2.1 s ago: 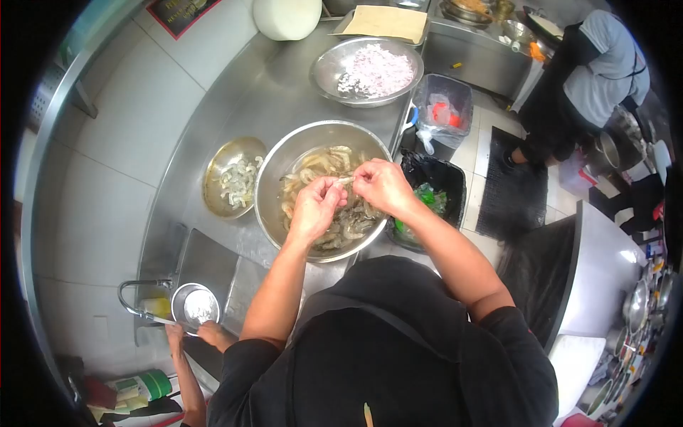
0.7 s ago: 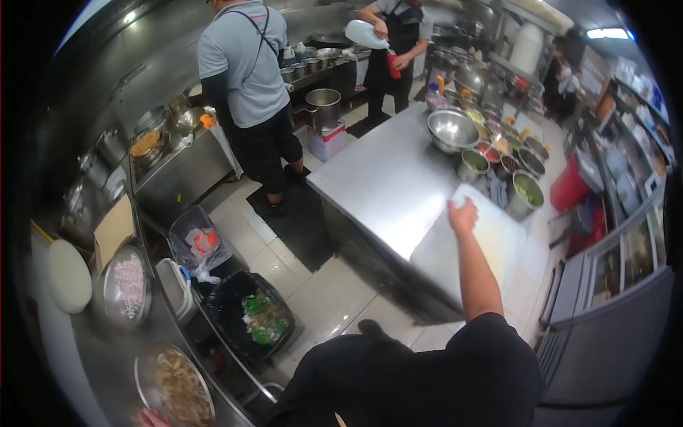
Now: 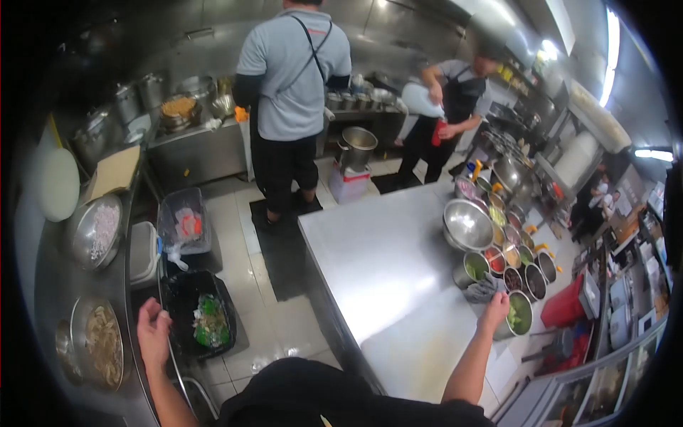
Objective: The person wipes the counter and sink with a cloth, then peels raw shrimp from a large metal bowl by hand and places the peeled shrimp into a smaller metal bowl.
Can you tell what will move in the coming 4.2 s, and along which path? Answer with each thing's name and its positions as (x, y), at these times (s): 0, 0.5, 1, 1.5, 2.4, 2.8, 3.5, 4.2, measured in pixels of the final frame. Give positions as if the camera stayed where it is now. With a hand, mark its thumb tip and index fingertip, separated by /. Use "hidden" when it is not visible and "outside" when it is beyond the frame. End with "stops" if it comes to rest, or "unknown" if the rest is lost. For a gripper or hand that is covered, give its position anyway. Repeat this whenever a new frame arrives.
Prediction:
grey cleaning cloth: (482, 290) (122, 358) hidden hidden (83, 400) (92, 404) hidden hidden
left hand: (164, 314)/(153, 298) (138, 354)/(144, 330) outside unknown
right hand: (498, 291)/(496, 285) (169, 356)/(161, 347) (148, 402)/(142, 397) (162, 389)/(158, 385) (180, 336)/(175, 329) (178, 333)/(174, 325) (150, 321)/(146, 311) (115, 363)/(114, 354)

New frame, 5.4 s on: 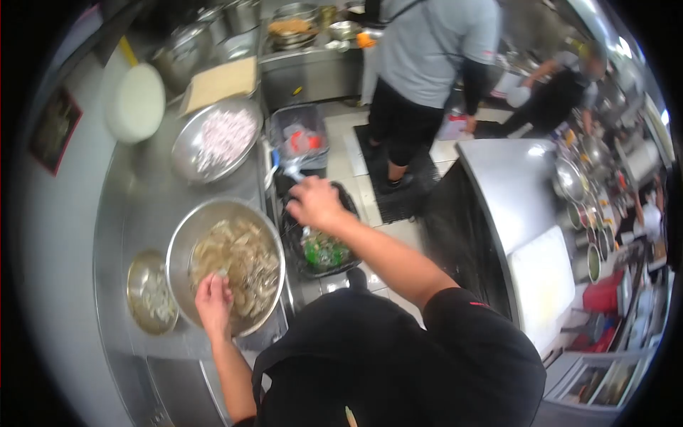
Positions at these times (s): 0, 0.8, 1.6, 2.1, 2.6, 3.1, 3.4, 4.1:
raw shrimp: (222, 275) (238, 274) (237, 274) (238, 283) (234, 281) (231, 282) (214, 282) hidden
left hand: (217, 278)/(219, 274) (235, 271)/(242, 273) (231, 271)/(237, 270) (233, 278)/(237, 280) (232, 279)/(234, 280) (232, 289)/(230, 281) (217, 286)/(214, 280) (142, 294)/(133, 293)
right hand: (295, 201)/(298, 191) (244, 277)/(244, 271) (240, 275)/(239, 267) (242, 275)/(238, 272) (241, 278)/(245, 280) (241, 277)/(244, 275) (262, 210)/(253, 207) (250, 267)/(244, 253)

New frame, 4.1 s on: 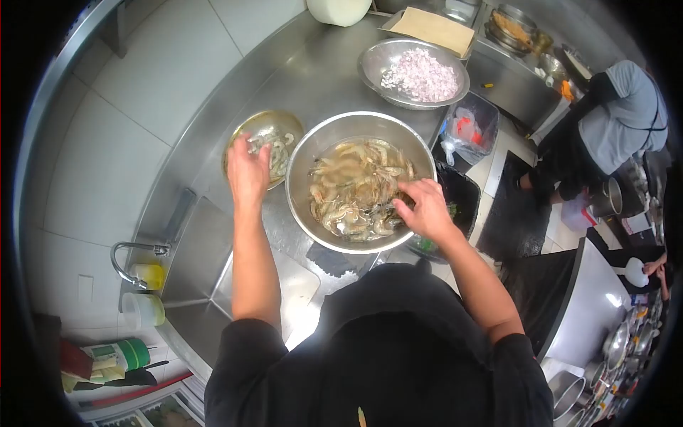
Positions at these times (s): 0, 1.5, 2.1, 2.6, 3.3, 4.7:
raw shrimp: hidden (377, 183) (372, 192) (382, 200) (378, 187) hidden
left hand: (268, 144)/(257, 137) (373, 187)/(373, 187) (373, 193)/(379, 194) (372, 200)/(373, 197) (371, 190)/(379, 191) (335, 214)/(335, 204)
right hand: (399, 200)/(402, 185) (423, 173)/(421, 172) (378, 199)/(378, 187) (389, 193)/(380, 193) (384, 190)/(384, 180) (399, 197)/(407, 173)

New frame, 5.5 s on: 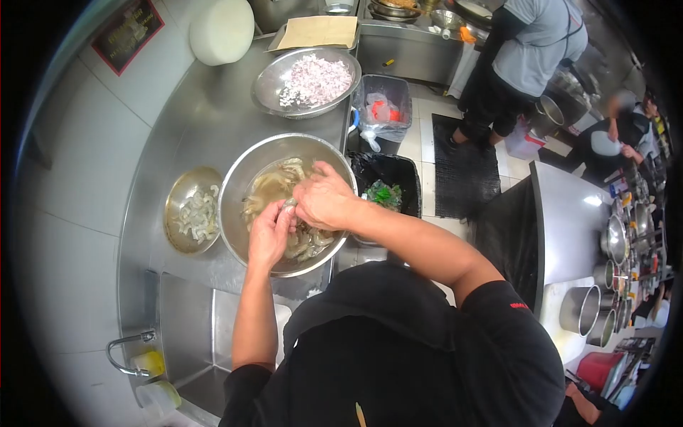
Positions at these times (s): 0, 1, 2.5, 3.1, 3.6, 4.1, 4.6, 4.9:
raw shrimp: (289, 204) (292, 223) (287, 215) (279, 217) hidden hidden hidden hidden
left hand: (292, 209)/(293, 204) (290, 224)/(296, 219) (280, 219)/(285, 217) (270, 218)/(274, 213) (176, 208)/(177, 204) (294, 223)/(288, 218) (279, 216)/(275, 208) (285, 211)/(285, 209)
right hand: (302, 208)/(307, 198) (299, 227)/(296, 216) (292, 204)/(292, 200) (288, 221)/(289, 226) (334, 144)/(334, 131) (303, 220)/(296, 211) (287, 219)/(288, 211) (296, 211)/(303, 204)

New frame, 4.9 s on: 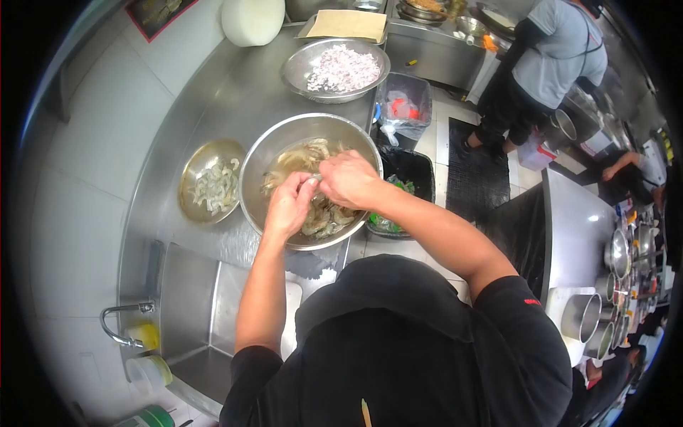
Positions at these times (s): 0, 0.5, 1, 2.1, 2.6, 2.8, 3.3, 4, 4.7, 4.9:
raw shrimp: hidden hidden hidden hidden hidden hidden hidden (326, 185) (314, 184) (311, 186)
left hand: (313, 182)/(312, 181) (315, 178)/(322, 175) (312, 189)/(319, 187) (311, 188)/(316, 189) (306, 186)/(310, 185) (309, 188)/(313, 188) (233, 180)/(223, 168) (323, 196)/(317, 186) (313, 185)/(318, 184) (309, 182)/(312, 179)
right hand: (324, 183)/(332, 177) (335, 178)/(330, 163) (328, 178)/(323, 178) (324, 177)/(320, 176) (322, 188)/(326, 197) (326, 190)/(329, 192) (403, 143)/(399, 137) (335, 188)/(335, 185) (328, 197)/(331, 189) (369, 162)/(370, 157)

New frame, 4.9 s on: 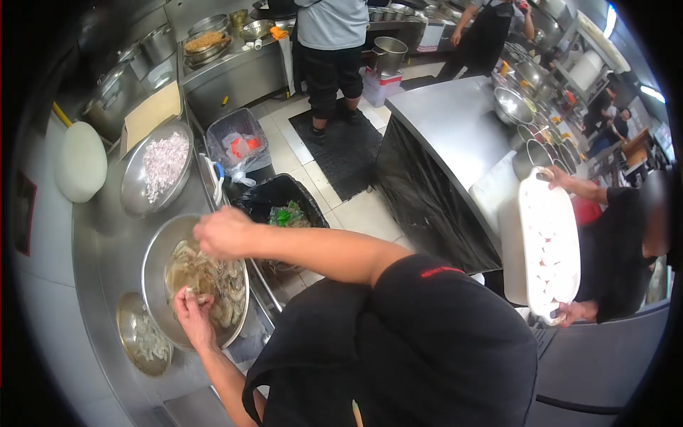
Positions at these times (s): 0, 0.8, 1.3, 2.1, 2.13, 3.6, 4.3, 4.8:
left hand: (189, 292)/(190, 287) (196, 290)/(204, 290) (196, 290)/(197, 286) (186, 293)/(192, 290) (187, 292)/(194, 290) (182, 305)/(179, 302) (189, 287)/(181, 291) (188, 296)/(183, 288)
right hand: (208, 247)/(208, 240) (205, 293)/(203, 288) (203, 274)/(197, 273) (193, 279)/(195, 277) (194, 282)/(195, 278) (209, 267)/(200, 255) (192, 288)/(205, 285) (196, 294)/(197, 287)

